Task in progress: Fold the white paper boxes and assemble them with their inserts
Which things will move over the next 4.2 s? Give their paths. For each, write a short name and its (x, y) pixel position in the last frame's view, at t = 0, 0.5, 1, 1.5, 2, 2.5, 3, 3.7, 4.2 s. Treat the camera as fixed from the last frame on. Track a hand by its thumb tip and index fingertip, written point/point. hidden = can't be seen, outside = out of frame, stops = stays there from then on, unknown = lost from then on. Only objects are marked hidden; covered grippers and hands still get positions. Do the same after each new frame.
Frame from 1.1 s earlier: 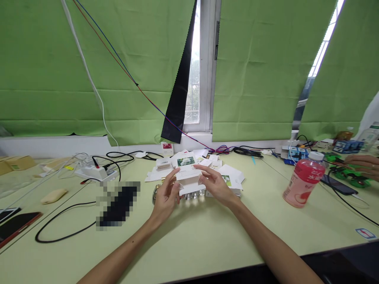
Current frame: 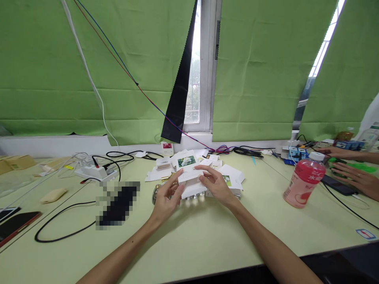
left hand: (183, 185)/(182, 170) (182, 186)/(181, 169) (183, 188)/(177, 167) (187, 192)/(183, 190) (186, 192)/(188, 188) (184, 191)/(189, 193) (184, 189)/(183, 183) (183, 185)/(179, 170) (183, 185)/(180, 170)
right hand: (199, 177)/(194, 170) (198, 176)/(194, 169) (199, 175)/(195, 169) (199, 173)/(196, 167) (196, 177)/(193, 170) (197, 177)/(193, 170) (199, 173)/(193, 170) (194, 187)/(194, 170) (194, 186)/(194, 170)

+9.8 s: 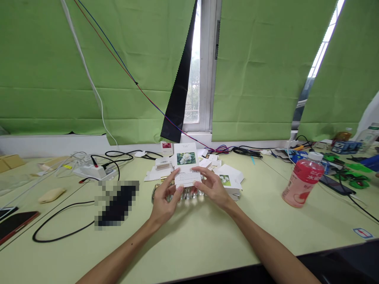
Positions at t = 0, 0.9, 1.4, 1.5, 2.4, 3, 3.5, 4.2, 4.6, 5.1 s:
right hand: (195, 184)/(192, 171) (195, 184)/(192, 168) (196, 183)/(192, 166) (196, 183)/(192, 166) (196, 183)/(191, 169) (196, 184)/(191, 169) (196, 183)/(191, 170) (197, 181)/(190, 173) (198, 179)/(191, 171) (206, 167)/(206, 156)

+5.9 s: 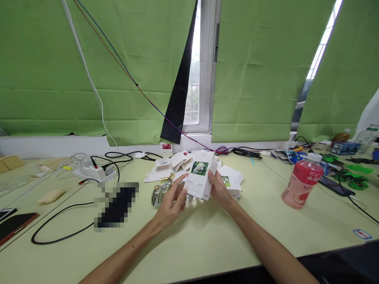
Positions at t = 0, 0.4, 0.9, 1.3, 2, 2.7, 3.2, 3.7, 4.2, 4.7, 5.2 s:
white box with flower picture: (200, 175) (196, 186) (193, 193) (195, 200) (190, 201) stops
left hand: (186, 190)/(187, 175) (183, 191)/(184, 186) (193, 205)/(186, 182) (195, 208)/(188, 180) (188, 199)/(192, 183) (191, 197)/(183, 191) (180, 189)/(182, 195) (177, 189)/(185, 183) (179, 194)/(186, 188) (176, 194)/(187, 192) (169, 193)/(178, 192)
right hand: (207, 170)/(201, 162) (193, 186)/(195, 168) (198, 194)/(189, 177) (203, 187)/(192, 182) (198, 181)/(196, 187) (204, 174)/(206, 182) (204, 176)/(205, 182) (203, 183)/(201, 181) (200, 182)/(199, 187) (202, 182)/(198, 183) (210, 173)/(206, 172)

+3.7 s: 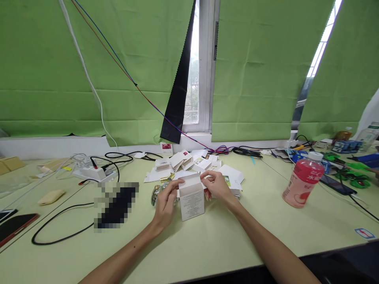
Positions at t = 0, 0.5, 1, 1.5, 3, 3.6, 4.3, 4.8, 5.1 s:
plain white paper insert: (188, 163) (188, 163) (188, 163) (188, 163) (183, 163) (183, 161) hidden hidden (209, 166)
left hand: (176, 189)/(184, 183) (178, 194)/(185, 187) (175, 194)/(186, 192) (167, 193)/(177, 192) (203, 239)/(203, 244) (203, 238)/(203, 242) (203, 236)/(202, 242) stops
right hand: (202, 182)/(201, 181) (199, 182)/(198, 187) (201, 182)/(197, 183) (209, 172)/(206, 172) (178, 167)/(179, 165) (193, 157)/(187, 153) unknown

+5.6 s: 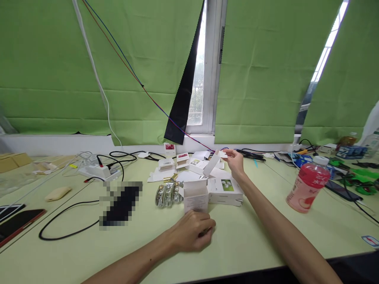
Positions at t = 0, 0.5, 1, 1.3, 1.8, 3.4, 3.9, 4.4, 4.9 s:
plain white paper insert: (213, 163) (216, 161) (217, 162) (221, 171) (218, 184) (187, 191) (181, 190) (189, 194) (193, 202)
left hand: (207, 230)/(206, 237) (208, 222)/(213, 226) (207, 219)/(213, 222) (206, 214)/(212, 217) (205, 212)/(208, 217) unknown
right hand: (220, 154)/(223, 152) (227, 153)/(231, 151) (227, 158)/(233, 153) (228, 160)/(229, 157) (226, 166)/(222, 166) (203, 191)/(210, 204) (200, 189)/(207, 203) (210, 196)/(213, 175) (201, 212)/(207, 184)

